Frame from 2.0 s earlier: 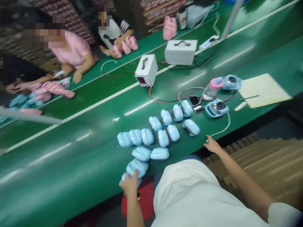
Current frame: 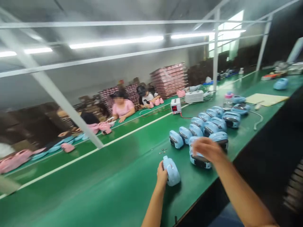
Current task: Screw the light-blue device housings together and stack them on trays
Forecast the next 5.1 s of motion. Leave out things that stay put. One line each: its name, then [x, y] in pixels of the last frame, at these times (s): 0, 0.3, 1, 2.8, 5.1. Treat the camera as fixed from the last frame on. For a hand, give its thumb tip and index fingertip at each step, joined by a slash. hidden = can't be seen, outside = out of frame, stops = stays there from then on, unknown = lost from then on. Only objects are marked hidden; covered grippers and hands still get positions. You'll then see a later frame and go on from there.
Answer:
light-blue device housing with handle: hidden [171, 180] [142, 182] [142, 178] [135, 174]

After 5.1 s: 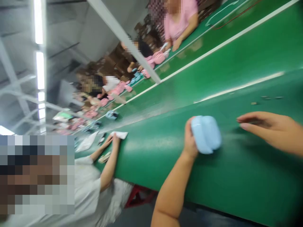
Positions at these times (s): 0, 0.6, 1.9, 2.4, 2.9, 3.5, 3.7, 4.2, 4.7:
light-blue device housing with handle: [206, 134] [199, 128] [178, 135] stops
light-blue device housing with handle: outside outside hidden [216, 128] [210, 139] [212, 144] [212, 146] [211, 146] [221, 146]
tiny dark insert: hidden hidden hidden [248, 145] [240, 140] [240, 146] hidden hidden hidden
left hand: [202, 134]/[194, 120] [192, 125]/[186, 117] [179, 131]/[181, 123] [215, 140]/[194, 123] [213, 141]/[216, 132] [226, 151]/[204, 123] [223, 151]/[206, 123] [217, 147]/[205, 123] [220, 148]/[211, 126]
right hand: [238, 122]/[235, 120] [255, 105]/[252, 95] unknown

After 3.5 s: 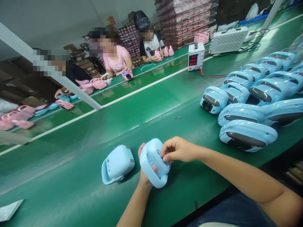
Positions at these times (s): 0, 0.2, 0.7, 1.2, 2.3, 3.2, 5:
light-blue device housing with handle: [155, 162] [155, 164] [154, 165] [160, 162] [151, 158] [144, 161] [137, 132]
left hand: [155, 166]/[143, 146] [153, 167]/[144, 145] [151, 165]/[146, 145] [154, 165]/[151, 147] [150, 157]/[138, 146] [144, 156]/[136, 144] [169, 108]/[166, 105]
right hand: [163, 162]/[163, 158] [162, 168]/[158, 146] [161, 164]/[152, 140] [161, 159]/[154, 140] [158, 174]/[154, 146] [149, 178]/[138, 156] [176, 118]/[176, 118]

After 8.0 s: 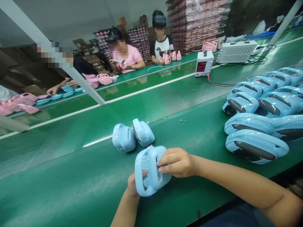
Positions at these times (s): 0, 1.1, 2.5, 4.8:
light-blue device housing with handle: [152, 170] [153, 168] [125, 167] [121, 169]
left hand: [147, 169]/[155, 157] [149, 166]/[151, 150] [122, 161]/[110, 152] unknown
right hand: [163, 174]/[160, 174] [161, 171]/[153, 144] [181, 121]/[180, 121] [152, 202]/[157, 204]

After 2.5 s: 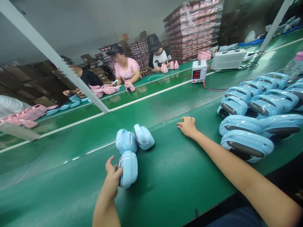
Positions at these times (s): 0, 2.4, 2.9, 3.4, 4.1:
light-blue device housing with handle: [246, 146] hidden [158, 163] [163, 159] [160, 178]
right hand: [179, 125]/[178, 125] [149, 190]/[154, 193] [169, 151]/[163, 150] [178, 193]/[174, 195] [168, 155]/[166, 155]

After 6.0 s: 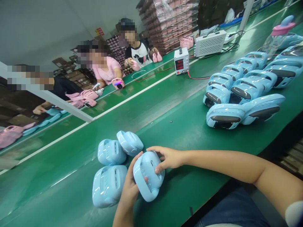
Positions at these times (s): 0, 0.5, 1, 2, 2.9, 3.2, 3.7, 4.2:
light-blue device housing with handle: [149, 175] [149, 176] [149, 174] [141, 171] [141, 169] [137, 173] stops
light-blue device housing with handle: [225, 116] [225, 116] [225, 116] [225, 116] [225, 116] [225, 116] [198, 147] [168, 180]
tiny dark insert: [171, 121] [171, 121] [171, 121] [170, 124] hidden hidden [178, 198] [176, 213]
left hand: [147, 176]/[140, 156] [148, 178]/[141, 156] [149, 176]/[141, 155] [135, 167]/[130, 156] [131, 165]/[128, 157] [127, 177]/[115, 173] unknown
right hand: [155, 178]/[146, 151] [159, 178]/[147, 153] [156, 173]/[146, 151] [170, 124]/[170, 124] [222, 103]/[226, 105] [214, 100]/[217, 102] [177, 200]/[178, 213] [175, 215]/[179, 213]

